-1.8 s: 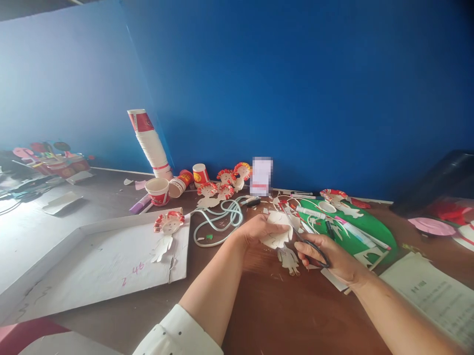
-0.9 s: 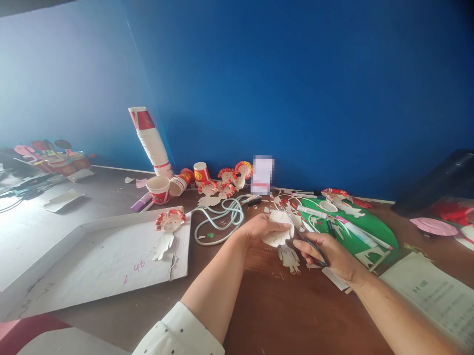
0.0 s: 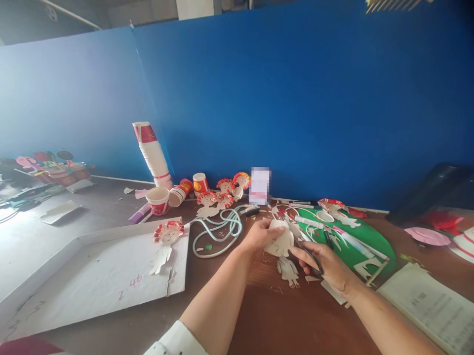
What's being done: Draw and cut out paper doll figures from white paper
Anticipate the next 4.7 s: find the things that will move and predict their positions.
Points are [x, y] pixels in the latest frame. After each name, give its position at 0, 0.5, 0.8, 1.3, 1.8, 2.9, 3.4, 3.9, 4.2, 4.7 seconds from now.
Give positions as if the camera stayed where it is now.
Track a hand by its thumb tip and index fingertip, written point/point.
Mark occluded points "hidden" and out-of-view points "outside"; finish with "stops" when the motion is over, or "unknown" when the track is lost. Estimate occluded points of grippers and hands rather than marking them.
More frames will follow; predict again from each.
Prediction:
right hand: [291, 249]/[299, 261] [291, 251]/[298, 263] [291, 250]/[297, 262] [292, 252]/[299, 263] [292, 249]/[301, 264] [292, 249]/[297, 262] [292, 247]/[296, 262] [291, 247]/[293, 259] [291, 248]/[293, 259] [289, 250]/[289, 253]

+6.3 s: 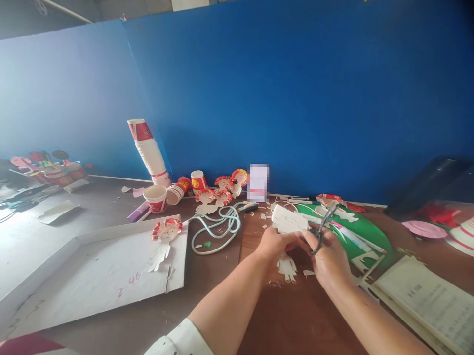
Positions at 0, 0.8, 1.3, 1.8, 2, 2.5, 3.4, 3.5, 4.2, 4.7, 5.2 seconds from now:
white paper cup cutout: [290, 221] [278, 207] [281, 209] [281, 210] stops
black-handled scissors: [323, 229] [294, 238] stops
left hand: [303, 233]/[298, 229] [280, 217]/[279, 218] [283, 220]/[281, 221] [283, 221]/[282, 220] [284, 221]/[280, 221] [284, 221]/[279, 223] [285, 220]/[278, 224] [284, 220]/[278, 224] [285, 223]/[281, 225] stops

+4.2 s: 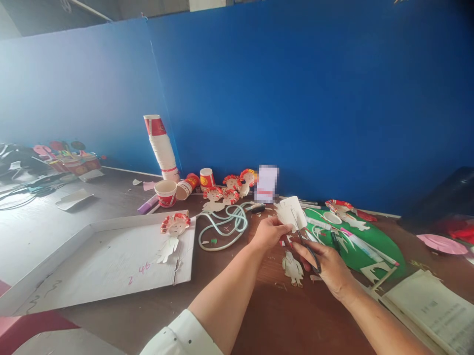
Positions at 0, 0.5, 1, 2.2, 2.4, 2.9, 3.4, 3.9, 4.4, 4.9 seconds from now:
right hand: [294, 242]/[301, 261] [295, 245]/[302, 262] [295, 243]/[301, 261] [295, 244]/[304, 263] [296, 244]/[297, 256] [298, 243]/[296, 253] [297, 242]/[302, 258] [296, 244]/[299, 256] [297, 242]/[305, 262] [297, 242]/[304, 261]

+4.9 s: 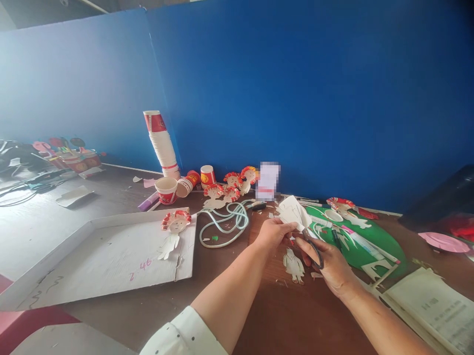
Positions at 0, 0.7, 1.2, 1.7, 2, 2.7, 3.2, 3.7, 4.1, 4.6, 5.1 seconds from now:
left hand: [298, 223]/[291, 229] [298, 219]/[295, 224] stops
right hand: [299, 239]/[305, 258] [298, 239]/[298, 251] [300, 238]/[304, 253] [300, 237]/[305, 255] [300, 238]/[305, 256] [300, 239]/[299, 249] [299, 238]/[310, 260] [299, 238]/[311, 260] [299, 239]/[307, 258] [299, 240]/[302, 254] [300, 239]/[303, 253]

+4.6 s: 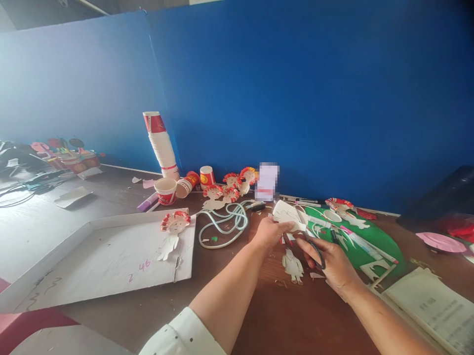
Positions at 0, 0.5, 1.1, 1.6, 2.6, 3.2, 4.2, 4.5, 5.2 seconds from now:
right hand: [298, 240]/[301, 255] [299, 240]/[302, 254] [299, 240]/[304, 255] [299, 240]/[308, 257] [299, 240]/[309, 257] [298, 240]/[311, 260] [299, 241]/[303, 253] [299, 241]/[302, 253] [298, 240]/[307, 258]

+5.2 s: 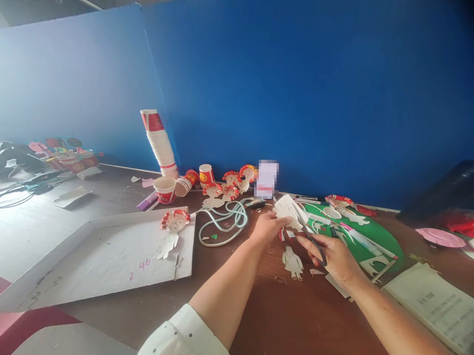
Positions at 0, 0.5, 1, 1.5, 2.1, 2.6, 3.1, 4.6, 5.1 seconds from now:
white paper cup cutout: [289, 210] [287, 211] [289, 211] [288, 212] [288, 212] [288, 212] [289, 215] [291, 219] [291, 219]
right hand: [298, 237]/[306, 254] [295, 238]/[292, 241] [297, 239]/[295, 246] [297, 239]/[299, 250] [297, 240]/[308, 255] [298, 241]/[302, 252] [298, 240]/[297, 247] [299, 241]/[295, 247] [301, 242]/[301, 251]

